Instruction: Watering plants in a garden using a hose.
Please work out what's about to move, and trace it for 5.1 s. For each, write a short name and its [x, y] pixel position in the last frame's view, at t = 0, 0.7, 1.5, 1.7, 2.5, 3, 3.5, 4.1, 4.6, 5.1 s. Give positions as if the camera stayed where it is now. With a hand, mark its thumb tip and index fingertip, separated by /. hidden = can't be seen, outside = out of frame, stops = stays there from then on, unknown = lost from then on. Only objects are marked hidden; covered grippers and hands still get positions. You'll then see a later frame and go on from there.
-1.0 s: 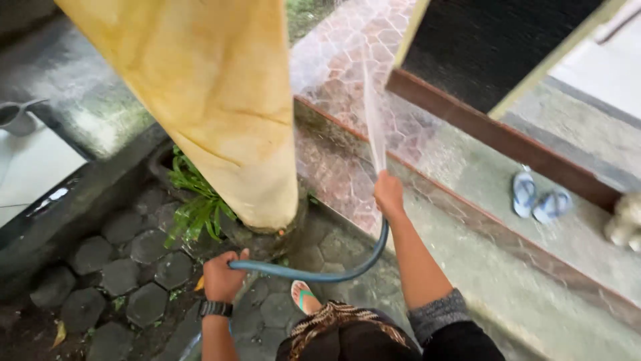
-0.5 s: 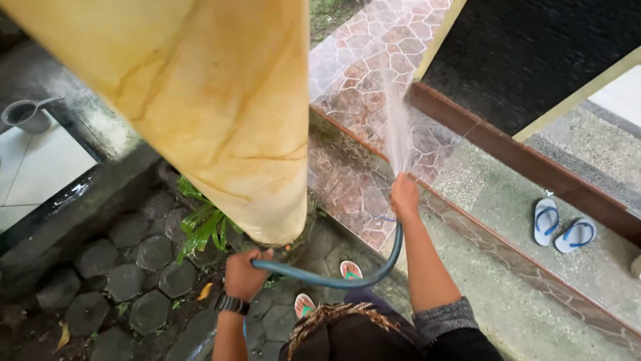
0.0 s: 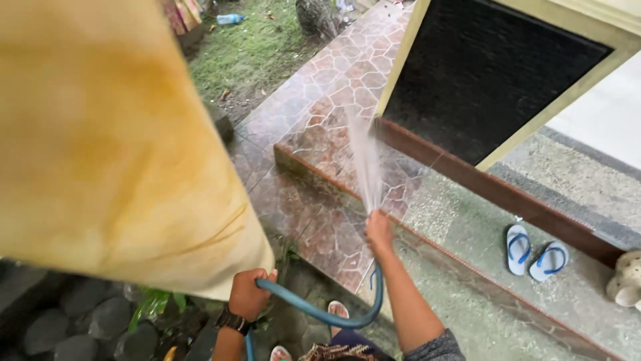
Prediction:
blue garden hose: [346, 323] [329, 294] [323, 235] [323, 221] [310, 167] [285, 170] [272, 152] [279, 154] [279, 155] [277, 150]
left hand: [277, 273]/[261, 291] [264, 278]/[252, 302] [265, 221]/[253, 241] [266, 206]/[255, 225] [253, 169]/[253, 187] [227, 187]/[232, 204] [215, 174]/[221, 188] [225, 179]/[233, 192] [225, 181]/[235, 195] [223, 169]/[229, 183]
right hand: [372, 213]/[371, 221] [339, 160]/[334, 171] [328, 127]/[322, 138] [325, 121]/[320, 131] [266, 104]/[269, 114] [233, 117]/[237, 124] [210, 106]/[215, 112] [220, 113]/[224, 121] [222, 115]/[225, 122] [226, 103]/[229, 111]

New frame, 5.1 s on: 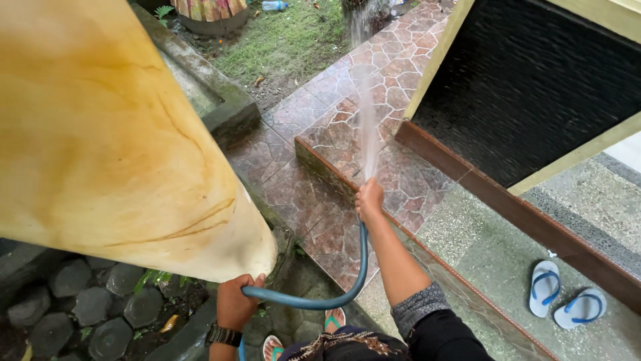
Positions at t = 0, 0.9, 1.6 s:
blue garden hose: [330, 303] [360, 308] [445, 315]
left hand: [262, 277]/[249, 297] [287, 323]/[277, 348] [378, 275]/[365, 292]
right hand: [370, 179]/[362, 190] [343, 188]/[343, 198] [421, 220]/[422, 227]

